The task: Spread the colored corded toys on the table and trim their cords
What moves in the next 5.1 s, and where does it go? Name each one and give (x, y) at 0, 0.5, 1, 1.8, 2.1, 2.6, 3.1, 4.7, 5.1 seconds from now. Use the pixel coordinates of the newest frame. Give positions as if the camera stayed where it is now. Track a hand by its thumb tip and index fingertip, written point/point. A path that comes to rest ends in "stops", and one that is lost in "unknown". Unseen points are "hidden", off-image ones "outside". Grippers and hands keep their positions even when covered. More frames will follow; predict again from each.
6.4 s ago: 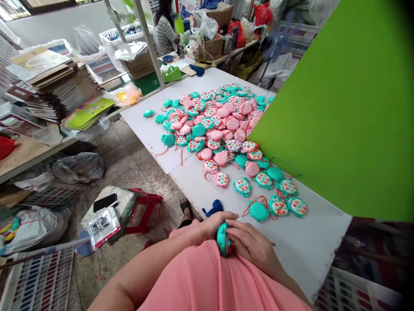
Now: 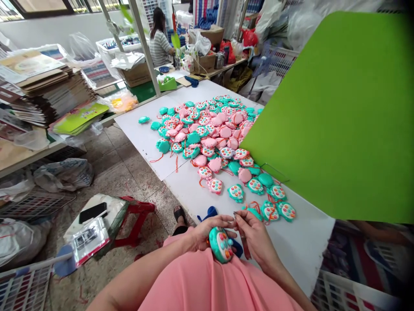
teal pop-bubble toy purse: (221, 245) (219, 248) (216, 250) (220, 252) (215, 235) (217, 233) (209, 232) (202, 250) (203, 253)
thin red trimming knife: (241, 215) (221, 205) (184, 202) (225, 225) (222, 213) (223, 218) (229, 224) (245, 246) (245, 248)
right hand: (236, 214)/(235, 215) (215, 204)/(215, 204) (178, 206)/(177, 207) (228, 204)/(224, 207) (223, 215)/(218, 210) (221, 219)/(217, 213) (230, 227)/(224, 222) (220, 243)/(216, 248) (220, 249)/(217, 255)

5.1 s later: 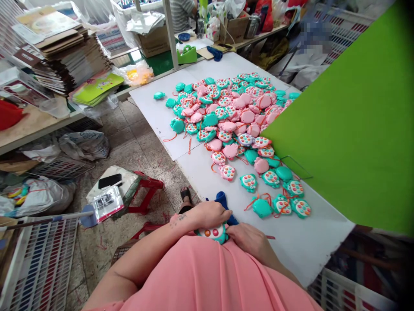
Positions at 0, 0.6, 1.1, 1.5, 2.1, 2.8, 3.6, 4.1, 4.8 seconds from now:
teal pop-bubble toy purse: (213, 232) (213, 232) (212, 233) (212, 231) (212, 232) (212, 232) (210, 218) (199, 210) (205, 195)
thin red trimming knife: (259, 235) (258, 236) (257, 236) (256, 233) (257, 233) (257, 233) (233, 211) (220, 194) hidden
left hand: (228, 216)/(223, 219) (229, 215)/(223, 220) (230, 214)/(222, 221) (233, 212)/(221, 224) (234, 211)/(222, 224) (233, 212)/(222, 221) (221, 188)/(218, 206) (200, 180)/(203, 196) (199, 181)/(202, 183)
right hand: (232, 232)/(227, 236) (232, 232)/(227, 235) (231, 235)/(226, 238) (231, 234)/(226, 237) (232, 234)/(227, 236) (234, 225)/(230, 231) (232, 211)/(230, 213) (213, 193)/(214, 198) (208, 198)/(207, 196)

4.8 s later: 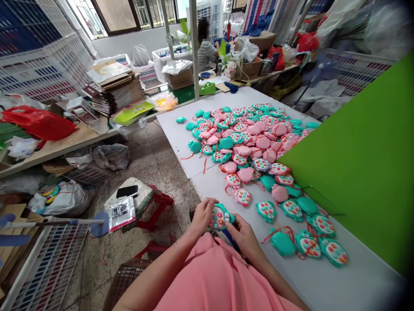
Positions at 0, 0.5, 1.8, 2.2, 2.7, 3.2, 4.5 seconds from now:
teal pop-bubble toy purse: (220, 217) (223, 227) (232, 244) (235, 248) (239, 249) (240, 252) (240, 253)
thin red trimming knife: hidden hidden (252, 236) (256, 247) (278, 262) (289, 270) (284, 266)
left hand: (216, 201)/(218, 204) (221, 204)/(218, 213) (230, 211)/(234, 223) (234, 215)/(238, 227) (239, 215)/(236, 233) (242, 218)/(235, 233) (241, 220)/(234, 233)
right hand: (224, 220)/(222, 218) (226, 232)/(228, 227) (248, 237)/(243, 234) (248, 243)/(241, 241) (253, 243)/(246, 241) (255, 250)/(246, 247) (255, 250)/(245, 247)

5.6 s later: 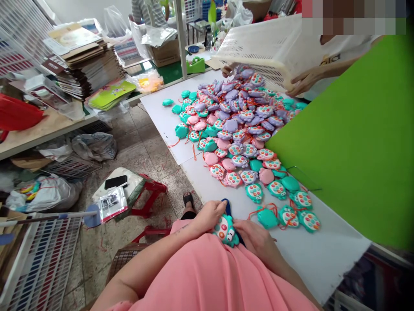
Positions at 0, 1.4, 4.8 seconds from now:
teal pop-bubble toy purse: (225, 231) (209, 224) hidden
thin red trimming knife: (261, 235) (211, 191) (267, 201)
left hand: (227, 201)/(224, 215) (222, 204)/(221, 212) (228, 115)/(225, 118)
right hand: (240, 228)/(232, 227) (217, 184)/(205, 177) (261, 193)/(256, 195)

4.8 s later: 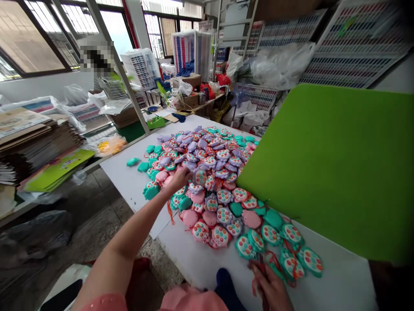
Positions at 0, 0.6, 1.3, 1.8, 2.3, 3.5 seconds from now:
thin red trimming knife: (263, 270) (262, 293) (261, 301) (260, 308) (249, 290) (132, 284)
purple pop-bubble toy purse: (190, 167) (244, 302) outside (240, 305) (204, 291) outside
left hand: (192, 173)/(190, 176) (226, 277)/(231, 276) (228, 279)/(237, 284) outside/(232, 272) (209, 299)/(200, 271) outside
right hand: (253, 261)/(249, 259) (253, 296)/(247, 281) outside/(247, 295) (254, 309)/(245, 288) (248, 291)/(242, 282) (129, 289)/(129, 291)

